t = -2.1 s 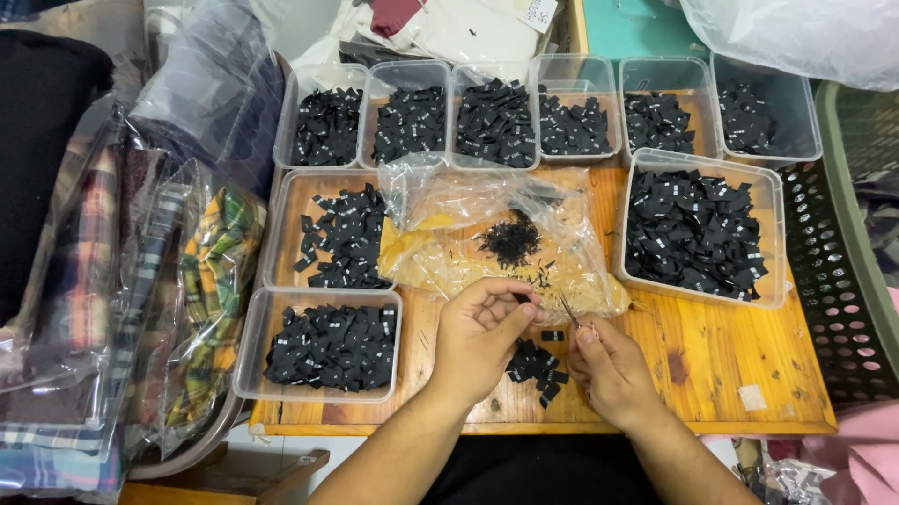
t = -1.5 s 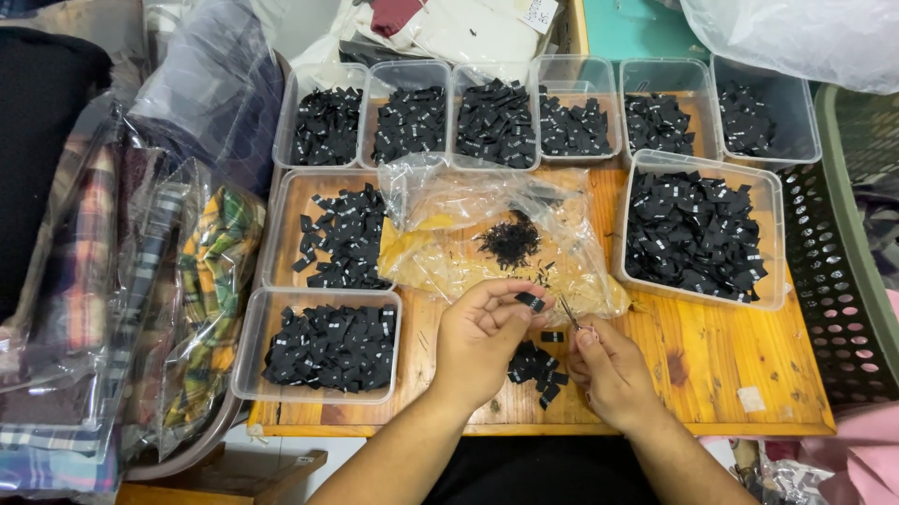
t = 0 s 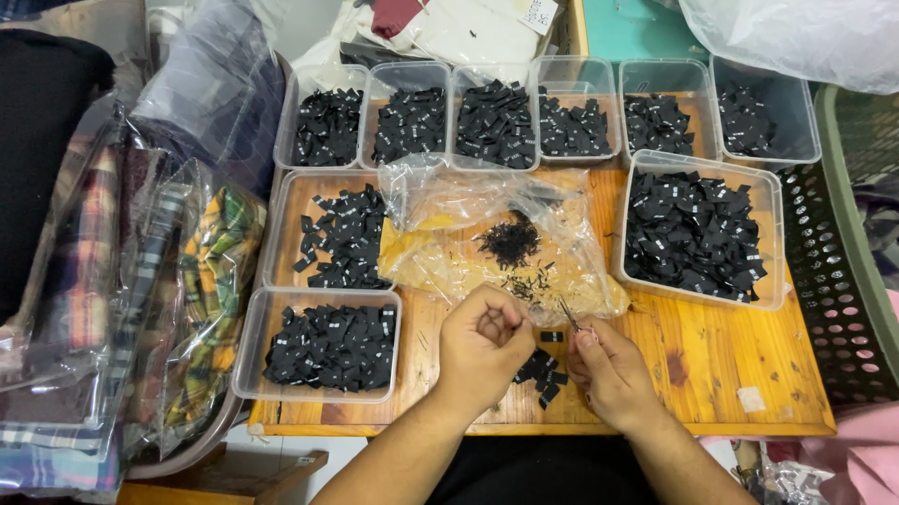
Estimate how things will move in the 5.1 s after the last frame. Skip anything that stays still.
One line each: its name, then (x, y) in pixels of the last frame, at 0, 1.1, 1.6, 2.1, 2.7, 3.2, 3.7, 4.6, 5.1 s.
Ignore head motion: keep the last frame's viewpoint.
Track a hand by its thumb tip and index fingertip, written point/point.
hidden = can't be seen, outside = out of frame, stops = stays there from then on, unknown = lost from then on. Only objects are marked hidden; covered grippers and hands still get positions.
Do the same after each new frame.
small metal thread snips: (575, 323) (561, 331) (558, 331) (558, 331) (558, 333) (558, 333) (560, 333) (579, 321) (579, 319)
left hand: (531, 325)/(517, 329) (532, 311)/(537, 293) (536, 314)/(542, 310) (537, 316)/(543, 316) (540, 321)/(544, 319) (540, 321)/(543, 320) (540, 321)/(544, 319) (536, 317)/(544, 310) (518, 315)/(531, 307)
right hand: (580, 336)/(579, 362) (572, 347)/(572, 371) (568, 345)/(569, 370) (565, 346)/(568, 368) (564, 347)/(565, 365) (563, 346)/(566, 365) (566, 345)/(566, 364) (584, 332)/(578, 359) (588, 325)/(583, 357)

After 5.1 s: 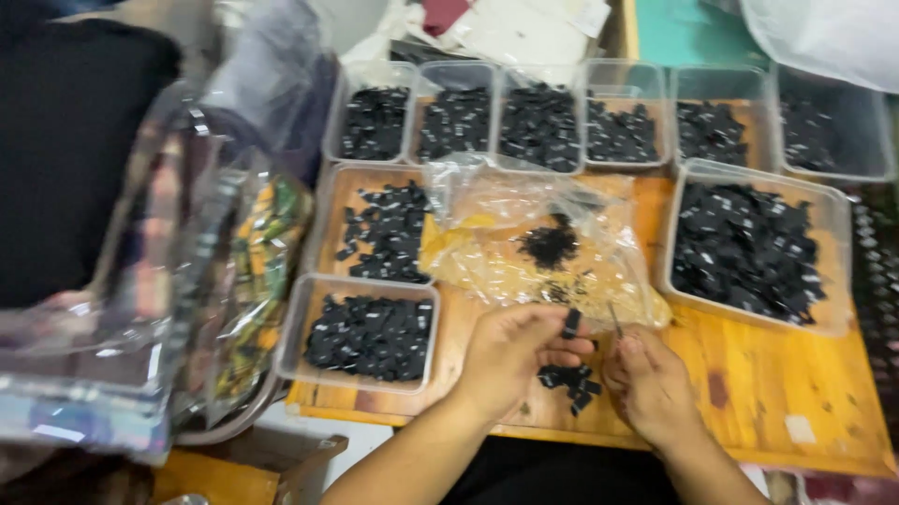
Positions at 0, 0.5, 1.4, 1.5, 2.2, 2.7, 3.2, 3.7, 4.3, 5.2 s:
small metal thread snips: (620, 330) (610, 331) (622, 331) (622, 332) (624, 333) (620, 335) (615, 336) (592, 349) (595, 347) (590, 353)
small black fabric size label: hidden hidden hidden hidden (546, 364) (559, 353) (553, 340) (575, 327) (577, 324) (575, 333)
left hand: (558, 321)/(571, 313) (540, 213)/(554, 202) (552, 355)/(569, 354) (550, 385)/(568, 363) (536, 363)/(553, 347) (548, 347)/(561, 344) (564, 345)/(571, 333) (573, 329)/(573, 321) (575, 334)/(576, 313) (573, 340)/(573, 329)
right hand: (629, 337)/(620, 369) (616, 346)/(617, 376) (629, 348)/(622, 375) (630, 348)/(622, 374) (630, 348)/(619, 371) (625, 348)/(620, 373) (621, 351)/(615, 375) (603, 365)/(595, 377) stops

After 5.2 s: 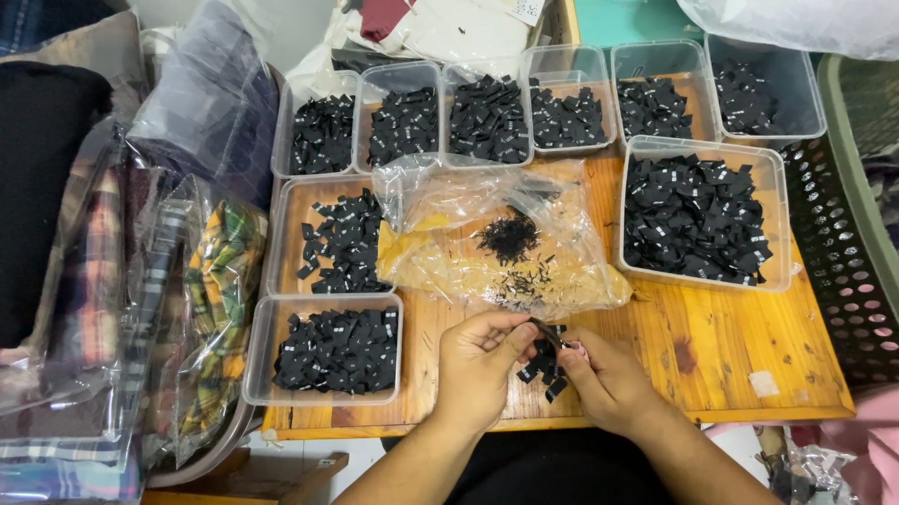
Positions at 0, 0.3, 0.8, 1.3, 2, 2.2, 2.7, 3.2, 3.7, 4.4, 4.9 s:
left hand: (534, 330)/(533, 319) (534, 331)/(533, 319) (531, 327)/(530, 315) (536, 330)/(534, 318) (536, 329)/(535, 314) (531, 326)/(528, 303) (533, 329)/(526, 315) (532, 325)/(525, 311) (531, 323)/(528, 309) (526, 318)/(522, 299) (533, 320)/(527, 310)

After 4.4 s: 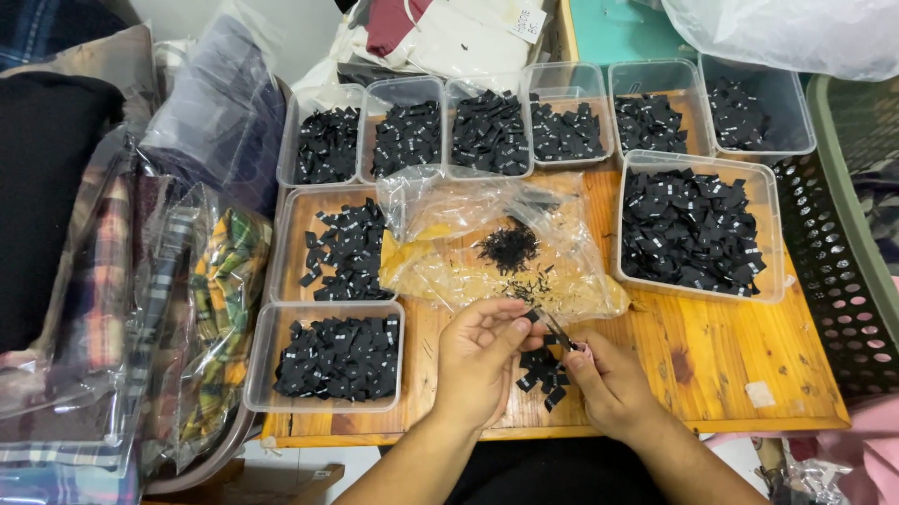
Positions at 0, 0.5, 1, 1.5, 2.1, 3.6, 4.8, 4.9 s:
left hand: (526, 325)/(522, 306) (533, 327)/(527, 317) (530, 323)/(520, 308) (531, 324)/(512, 316) (531, 325)/(510, 320) (537, 333)/(521, 310) stops

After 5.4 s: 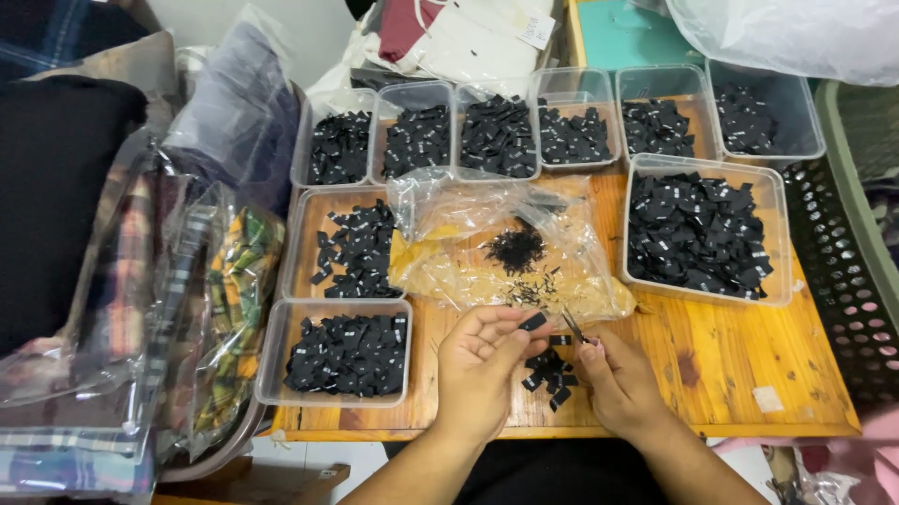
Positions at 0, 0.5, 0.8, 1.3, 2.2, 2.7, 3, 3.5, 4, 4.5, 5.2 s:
small metal thread snips: (577, 332) (574, 335) (574, 333) (573, 335) (573, 337) (573, 338) (572, 338) (566, 345) (560, 351) stops
small black fabric size label: hidden hidden hidden hidden hidden (520, 352) (529, 361) (530, 336) (537, 337) (541, 340) (544, 340)
left hand: (525, 330)/(521, 318) (368, 231)/(369, 219) (326, 164)/(335, 161) (339, 179)/(338, 152) (512, 367)/(529, 335) (510, 366)/(515, 364) (530, 372)/(532, 358) (528, 343)/(534, 345) (532, 345)/(538, 331) (537, 346)/(542, 342) (539, 345)/(544, 344)
right hand: (587, 346)/(584, 368) (583, 345)/(582, 369) (582, 344)/(583, 370) (580, 347)/(580, 370) (581, 352)/(582, 373) (582, 352)/(582, 374) (581, 351)/(579, 373) (575, 357)/(565, 371) (571, 366)/(559, 370) (569, 367)/(562, 378) (568, 364)/(563, 381)

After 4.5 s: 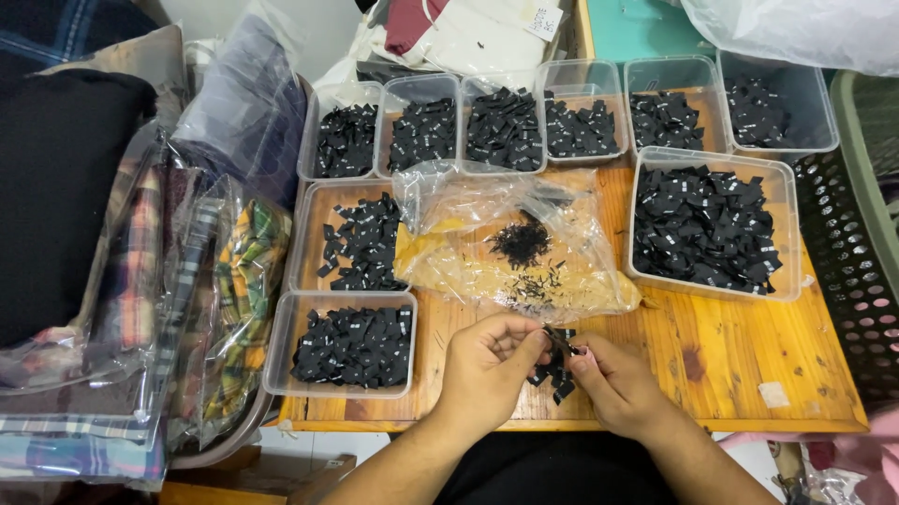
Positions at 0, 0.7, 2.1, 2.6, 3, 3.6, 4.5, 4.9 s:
small metal thread snips: (565, 345) (566, 345) (578, 329) (580, 332) (578, 334) (563, 339) (562, 341) (570, 332)
left hand: (544, 338)/(549, 334) (546, 337)/(551, 336) (539, 328)/(542, 314) (544, 319)/(549, 308) (537, 327)/(535, 292) (532, 328)/(536, 293) (536, 331)/(532, 291) (537, 328)/(531, 284)
right hand: (575, 359)/(569, 371) (575, 356)/(570, 373) (588, 343)/(585, 366) (590, 346)/(591, 371) (587, 347)/(585, 369) (569, 353)/(568, 365) (566, 354)/(571, 369) (582, 344)/(576, 363)

